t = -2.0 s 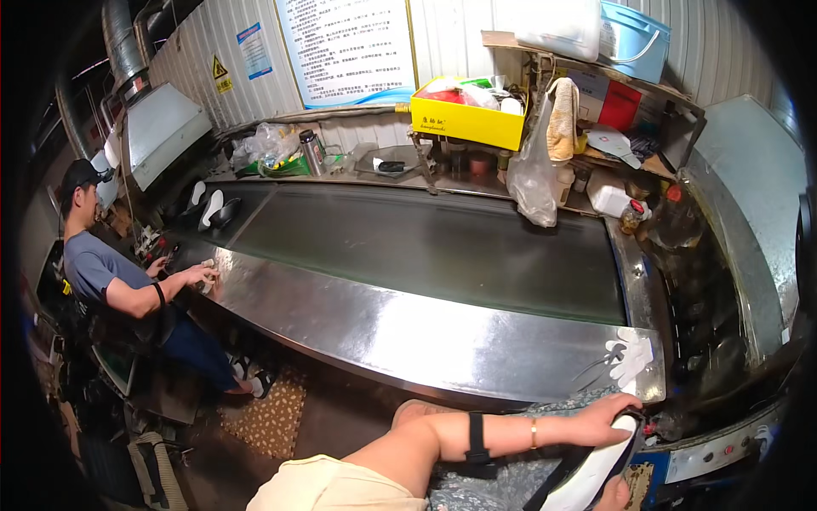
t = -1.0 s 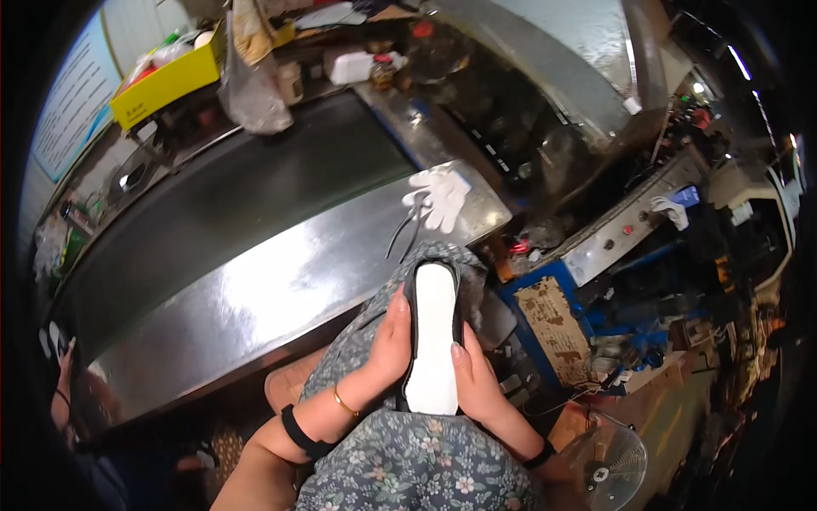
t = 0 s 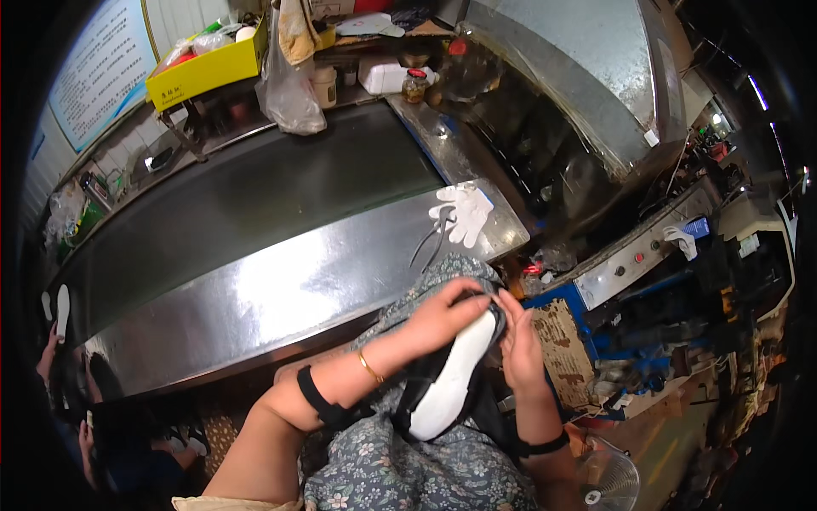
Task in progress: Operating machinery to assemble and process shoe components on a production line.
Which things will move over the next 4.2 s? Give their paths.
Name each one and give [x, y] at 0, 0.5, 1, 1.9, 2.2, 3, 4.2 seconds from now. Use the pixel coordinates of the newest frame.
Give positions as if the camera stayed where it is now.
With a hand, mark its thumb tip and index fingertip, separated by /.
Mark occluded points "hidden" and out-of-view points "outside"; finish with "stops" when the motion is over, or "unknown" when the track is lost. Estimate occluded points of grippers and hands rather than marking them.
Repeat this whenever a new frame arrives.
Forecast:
black shoe with white insole: [453, 370] [452, 367] [444, 366] [471, 400] [482, 209] hidden [475, 117]
left hand: [484, 298]/[486, 294] [479, 311]/[484, 291] [480, 334]/[482, 279] [397, 265]/[393, 252] [372, 258]/[370, 236] [379, 256]/[379, 233] [384, 250]/[379, 227]
right hand: [513, 315]/[494, 301] [492, 305]/[475, 292] [483, 310]/[481, 280] [540, 406]/[530, 404] [544, 216]/[512, 213] [452, 236]/[452, 215] [469, 231]/[475, 211]

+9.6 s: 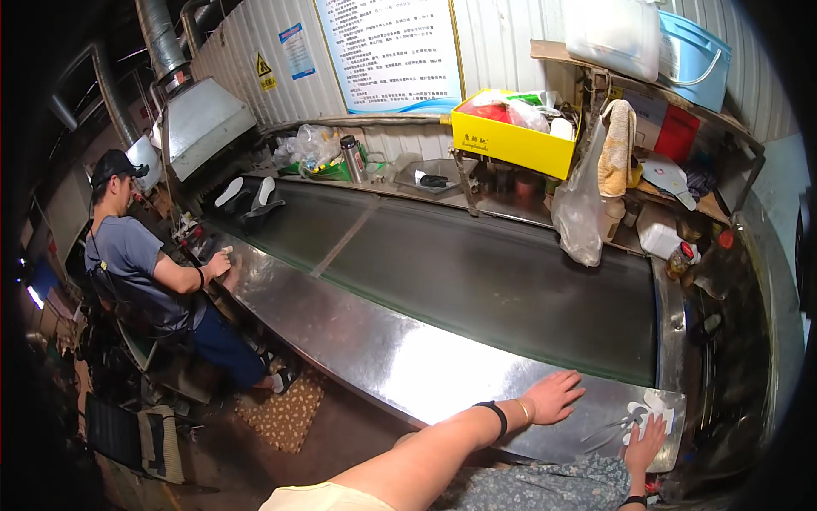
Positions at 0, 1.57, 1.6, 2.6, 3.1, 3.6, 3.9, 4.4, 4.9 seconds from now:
black shoe with white insole: hidden [331, 319] [331, 319] [377, 336] outside outside outside outside outside
right hand: [637, 430]/[653, 417] [647, 441]/[662, 427] [649, 444]/[663, 431] outside outside outside outside outside outside

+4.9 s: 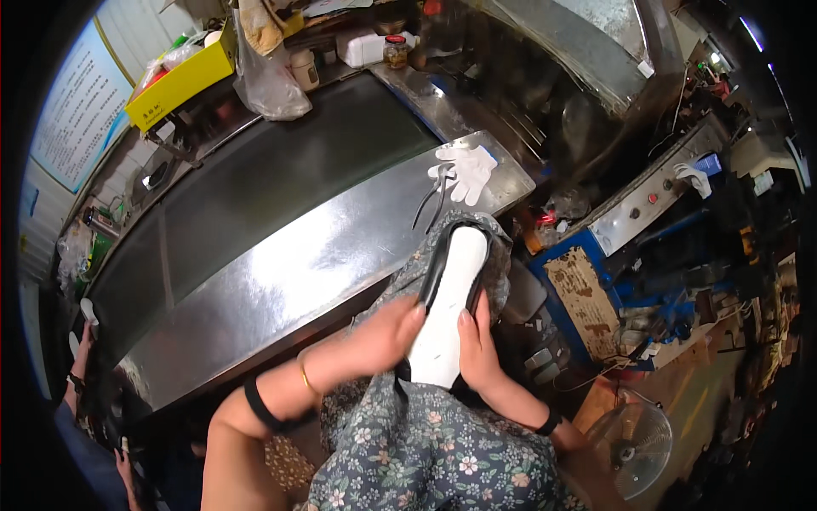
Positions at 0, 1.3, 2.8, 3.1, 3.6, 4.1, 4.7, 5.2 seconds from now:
black shoe with white insole: [449, 307] [456, 313] [514, 110] [494, 92] stops
left hand: [424, 310]/[425, 299] [484, 257]/[487, 232] [422, 212]/[420, 195] [411, 213]/[408, 194] [433, 168]/[441, 171] unknown
right hand: [461, 316]/[478, 286] [492, 250]/[482, 233] [516, 116]/[530, 104] [420, 207]/[407, 201] [416, 319]/[413, 306] [419, 320]/[414, 307] [421, 327]/[416, 314] [429, 320]/[422, 309]

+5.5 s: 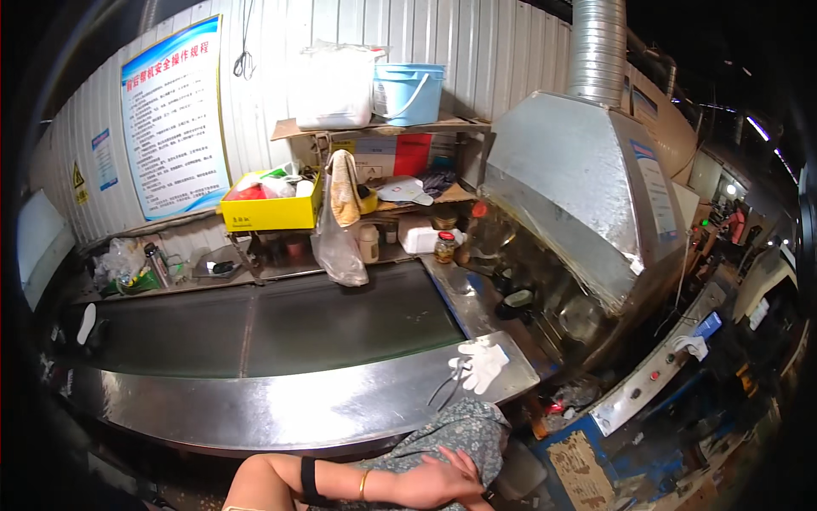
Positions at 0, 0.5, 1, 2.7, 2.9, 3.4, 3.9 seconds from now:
left hand: [467, 500]/[476, 491] [464, 501]/[471, 494] [465, 500]/[476, 492] outside [350, 424]/[341, 387] [306, 433]/[287, 412] [287, 406]/[267, 382]

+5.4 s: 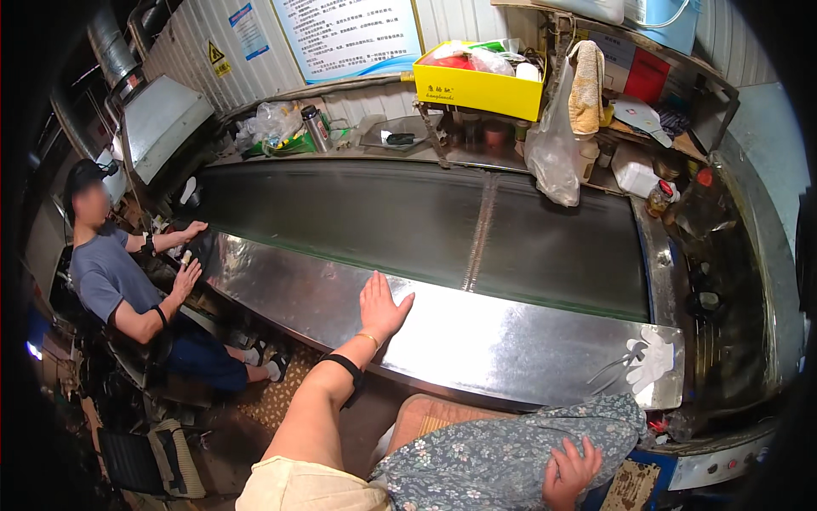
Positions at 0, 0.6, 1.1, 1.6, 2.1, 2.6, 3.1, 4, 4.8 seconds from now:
left hand: [411, 298]/[380, 274] [373, 283]/[374, 276] [377, 278]/[376, 274] [381, 272]/[375, 273] [469, 294]/[473, 314] unknown

